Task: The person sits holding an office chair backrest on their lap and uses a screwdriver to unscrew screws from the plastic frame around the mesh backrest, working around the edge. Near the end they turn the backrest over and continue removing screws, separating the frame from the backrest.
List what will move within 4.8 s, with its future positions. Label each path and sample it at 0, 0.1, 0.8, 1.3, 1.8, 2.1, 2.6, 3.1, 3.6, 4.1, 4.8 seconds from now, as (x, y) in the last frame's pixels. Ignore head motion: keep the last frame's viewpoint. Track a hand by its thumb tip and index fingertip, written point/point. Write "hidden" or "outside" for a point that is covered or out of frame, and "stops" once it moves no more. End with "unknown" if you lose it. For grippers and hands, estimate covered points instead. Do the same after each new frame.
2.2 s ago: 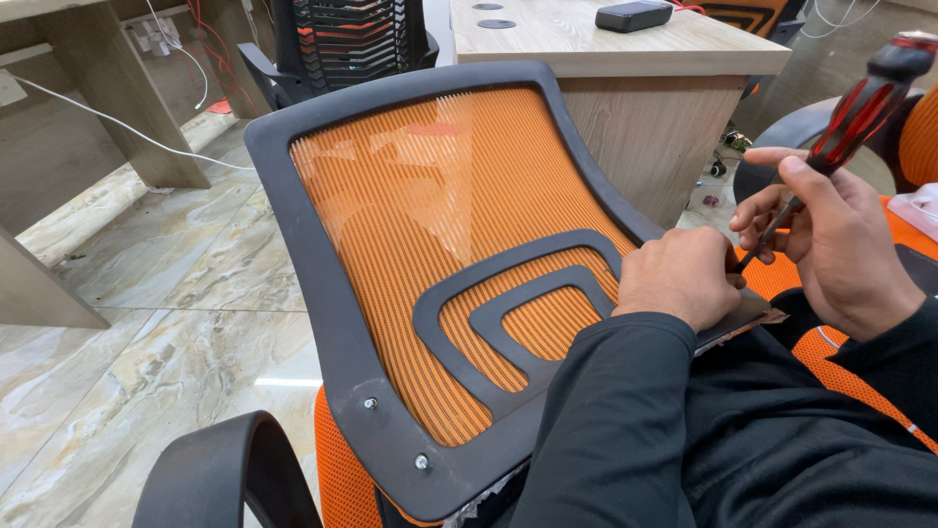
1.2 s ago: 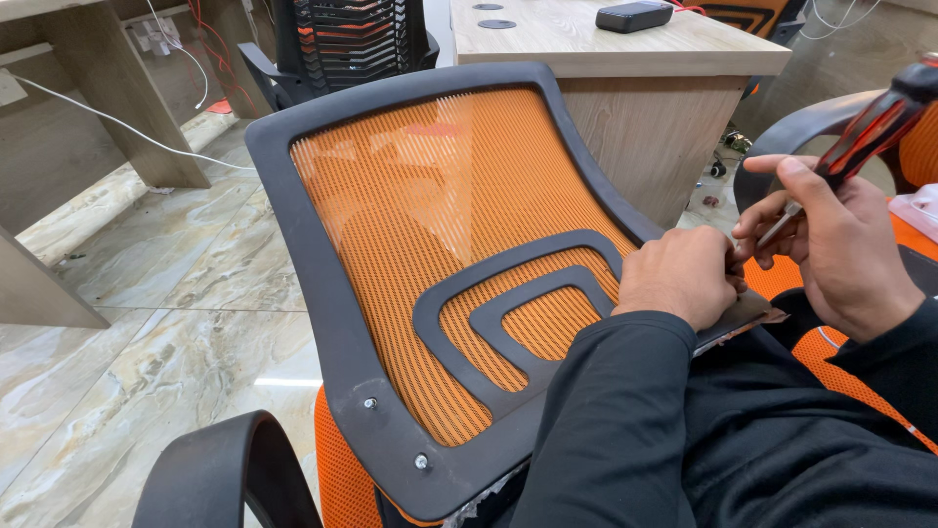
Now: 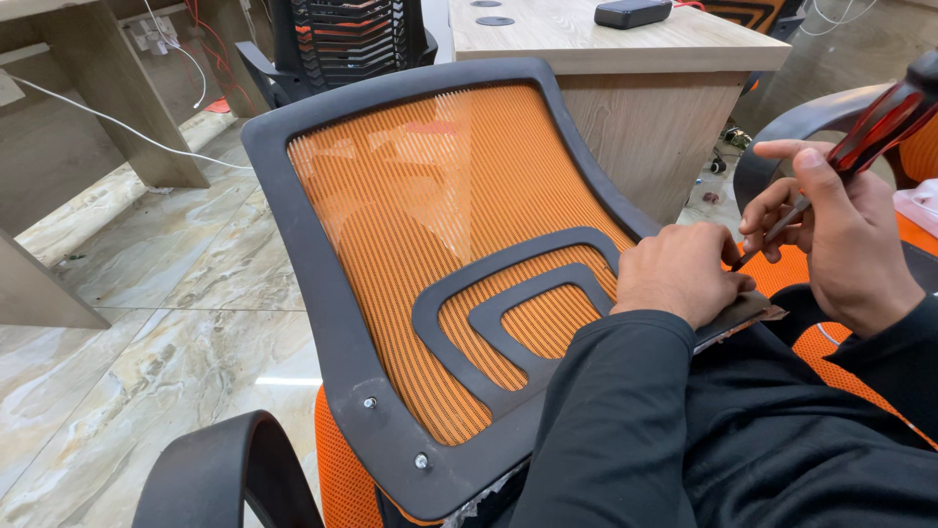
red and black screwdriver: (847, 158) (845, 159) (832, 156) (832, 157) (837, 163) (837, 164) (871, 170) (832, 153) (799, 153) (801, 151) (795, 142)
left hand: (745, 288)/(725, 265) (741, 284)/(726, 271) (749, 289)/(728, 270) (748, 283)/(731, 265) (748, 281)/(732, 268) (745, 279)/(729, 268) (776, 256)/(712, 213) (704, 256)/(690, 219) (693, 252)/(681, 244) (697, 248)/(684, 243) (684, 232)/(677, 224)
right hand: (810, 152)/(759, 154) (811, 154)/(761, 157) (793, 169)/(776, 133) (793, 168)/(773, 134) (799, 170)/(773, 135) (795, 172)/(784, 123) (877, 135)/(849, 120) (815, 130)/(784, 131) (769, 145)/(739, 138) (768, 148)/(744, 135) (759, 140)/(725, 153)

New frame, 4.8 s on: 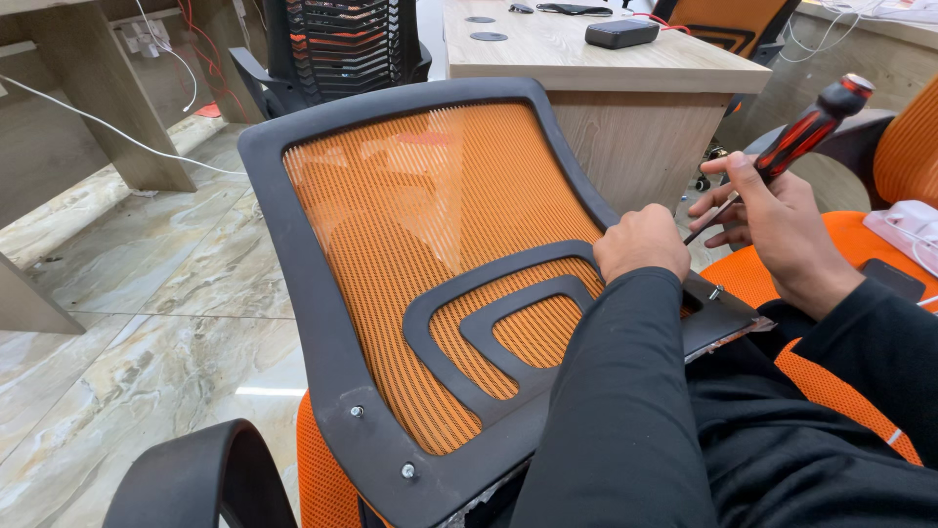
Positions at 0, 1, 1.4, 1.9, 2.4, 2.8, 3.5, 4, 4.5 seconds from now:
red and black screwdriver: (771, 163) (774, 190) (776, 184) (768, 175) (768, 174) (761, 175) (760, 172) (748, 167) (752, 170)
left hand: (668, 246)/(661, 239) (675, 261)/(662, 252) stops
right hand: (738, 160)/(707, 171) (721, 171)/(713, 165) (727, 173)/(715, 165) (728, 177)/(720, 157) (730, 179)/(728, 154) (722, 187)/(728, 156) (738, 186)/(753, 132) (733, 187)/(743, 141) (739, 185)/(746, 139)

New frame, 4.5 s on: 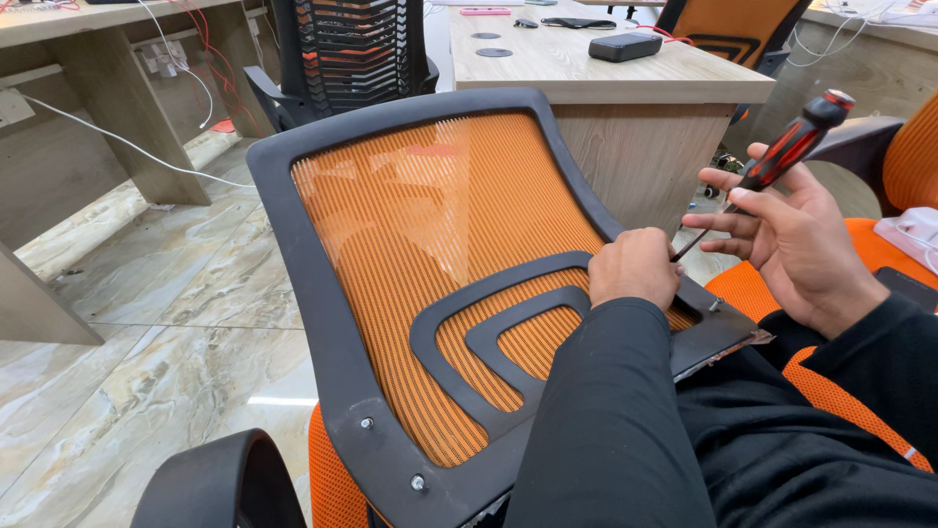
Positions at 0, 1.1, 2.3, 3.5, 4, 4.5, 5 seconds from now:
orange mesh chair backrest with black frame: (457, 290) (456, 291) (454, 293) (473, 283) (474, 290) (456, 282) (439, 282)
red and black screwdriver: (756, 177) (748, 177) (820, 199) (807, 200) (804, 199) (819, 195) (801, 220)
left hand: (680, 271)/(666, 261) (682, 272)/(667, 262) (686, 253)/(658, 230) (566, 301)/(509, 267) (581, 315)/(512, 291) (564, 293)/(508, 273) (513, 231)/(503, 232)
right hand: (744, 193)/(750, 147) (732, 198)/(746, 154) (792, 156)/(778, 161) (812, 148)/(760, 175) (818, 141)/(765, 168) (867, 146)/(802, 172) (763, 189)/(737, 203)

